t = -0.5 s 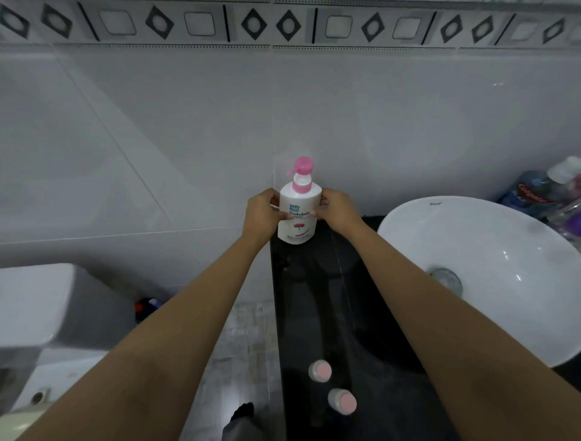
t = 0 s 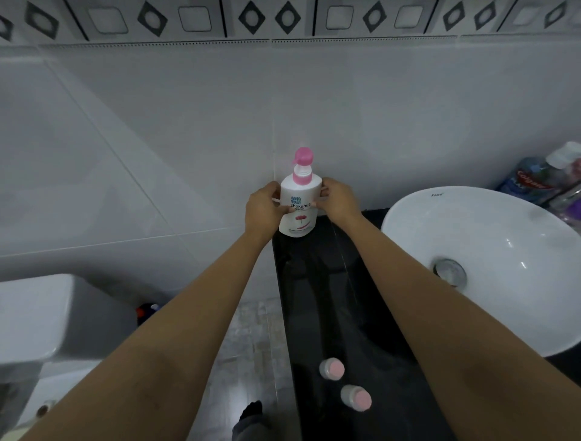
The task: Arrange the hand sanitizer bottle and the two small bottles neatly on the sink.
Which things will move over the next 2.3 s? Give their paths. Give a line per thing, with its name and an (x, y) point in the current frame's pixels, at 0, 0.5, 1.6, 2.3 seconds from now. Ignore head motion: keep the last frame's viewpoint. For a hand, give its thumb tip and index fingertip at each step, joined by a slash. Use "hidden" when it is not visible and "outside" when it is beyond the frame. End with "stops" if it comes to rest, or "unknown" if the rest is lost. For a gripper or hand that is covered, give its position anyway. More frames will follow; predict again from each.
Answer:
small bottle with pink cap: (331, 369) (331, 369) (333, 372) (297, 243)
small bottle with pink cap: (356, 397) (356, 397) (355, 398) (323, 248)
left hand: (294, 209)/(284, 200) (286, 216)/(271, 195) (326, 386)/(342, 368) (303, 255)/(297, 242)
right hand: (315, 202)/(316, 189) (317, 203)/(324, 186) (349, 408)/(358, 388) (318, 259)/(324, 255)

